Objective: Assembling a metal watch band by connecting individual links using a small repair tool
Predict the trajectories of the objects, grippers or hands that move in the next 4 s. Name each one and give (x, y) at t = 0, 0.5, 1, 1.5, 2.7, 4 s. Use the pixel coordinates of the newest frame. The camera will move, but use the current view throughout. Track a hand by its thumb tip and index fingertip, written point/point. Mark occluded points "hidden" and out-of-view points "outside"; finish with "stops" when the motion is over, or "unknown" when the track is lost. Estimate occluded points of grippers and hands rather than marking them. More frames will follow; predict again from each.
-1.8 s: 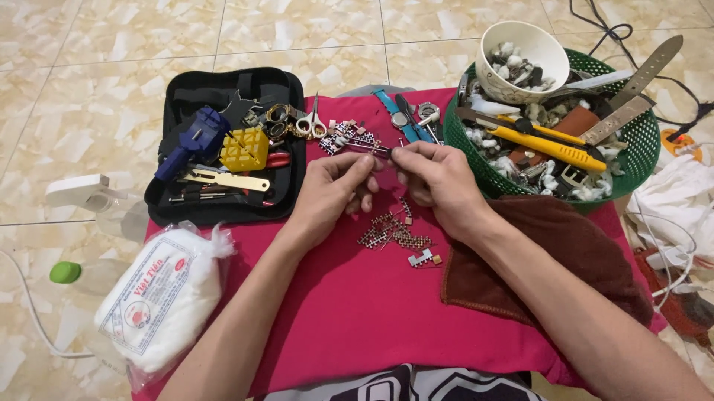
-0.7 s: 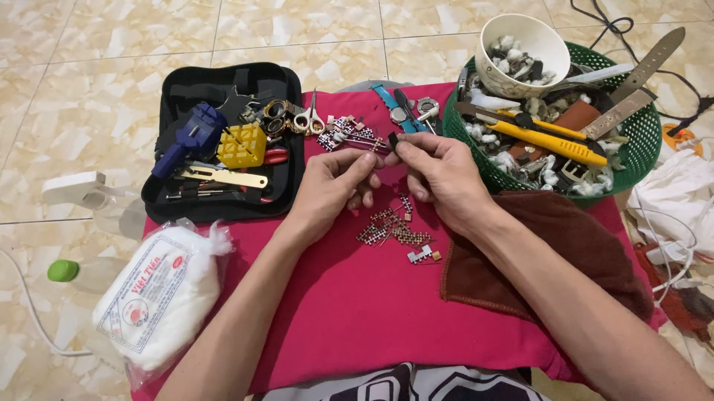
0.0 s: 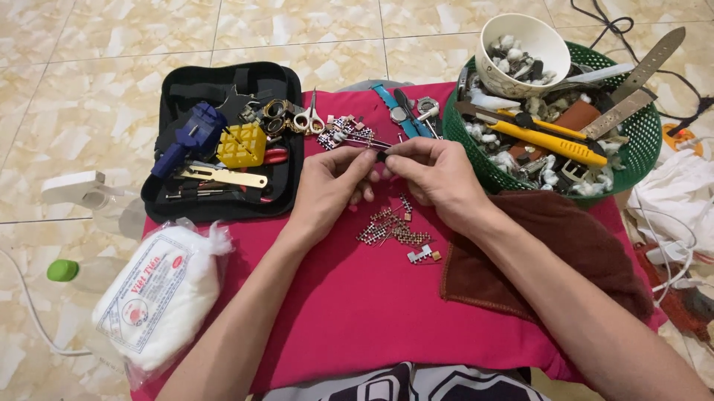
small metal watch band link: (371, 145) (367, 147) (379, 150) (385, 155) stops
left hand: (369, 156)/(378, 154) (365, 154)/(375, 155) (374, 162)/(383, 165) (377, 170)/(388, 172) stops

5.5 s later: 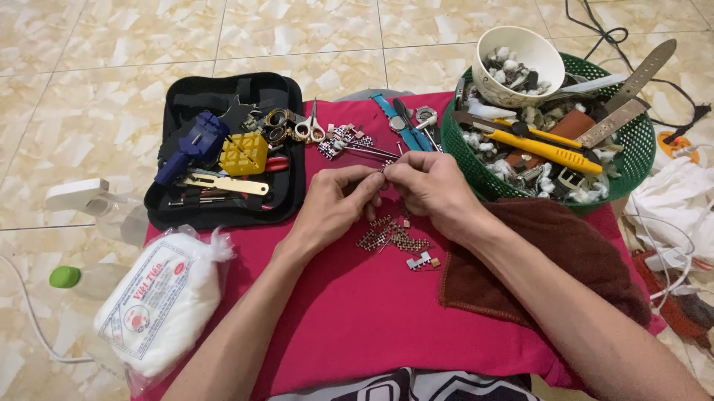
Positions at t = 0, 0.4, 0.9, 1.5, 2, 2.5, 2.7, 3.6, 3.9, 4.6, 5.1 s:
right hand: (383, 171)/(391, 180) (389, 161)/(395, 169) (384, 163)/(393, 173) (387, 160)/(396, 170) (383, 162)/(394, 173) (383, 165)/(392, 175) (384, 167)/(394, 176) (388, 157)/(399, 166) (381, 161)/(395, 172) (379, 170)/(397, 178) (380, 169)/(398, 177)

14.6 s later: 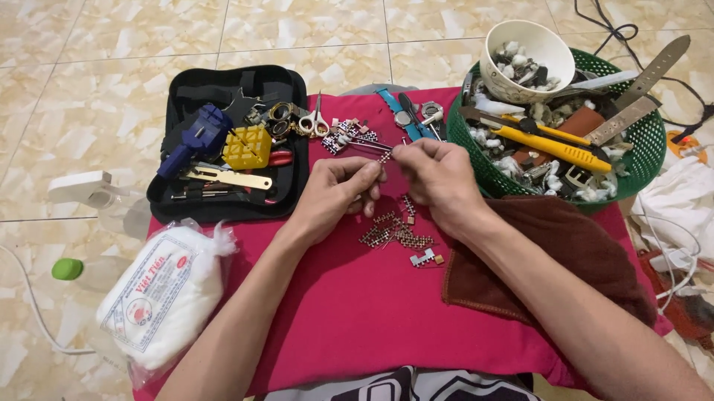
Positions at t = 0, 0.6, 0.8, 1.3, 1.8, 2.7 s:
small metal watch band link: (384, 158) hidden hidden hidden hidden (356, 147)
metal tweezers with cotton tip: (375, 145) (375, 145) (375, 145) (373, 147) (378, 136) (391, 146)
left hand: (373, 168)/(387, 173) (349, 150)/(362, 159) (345, 154)/(358, 165) (338, 152)/(351, 159) (339, 150)/(353, 159) (350, 156)/(364, 166)
right hand: (394, 148)/(398, 162) (390, 179)/(390, 187) (388, 169)/(394, 175) (383, 158)/(387, 146) (395, 148)/(395, 145) (406, 159)/(410, 158)

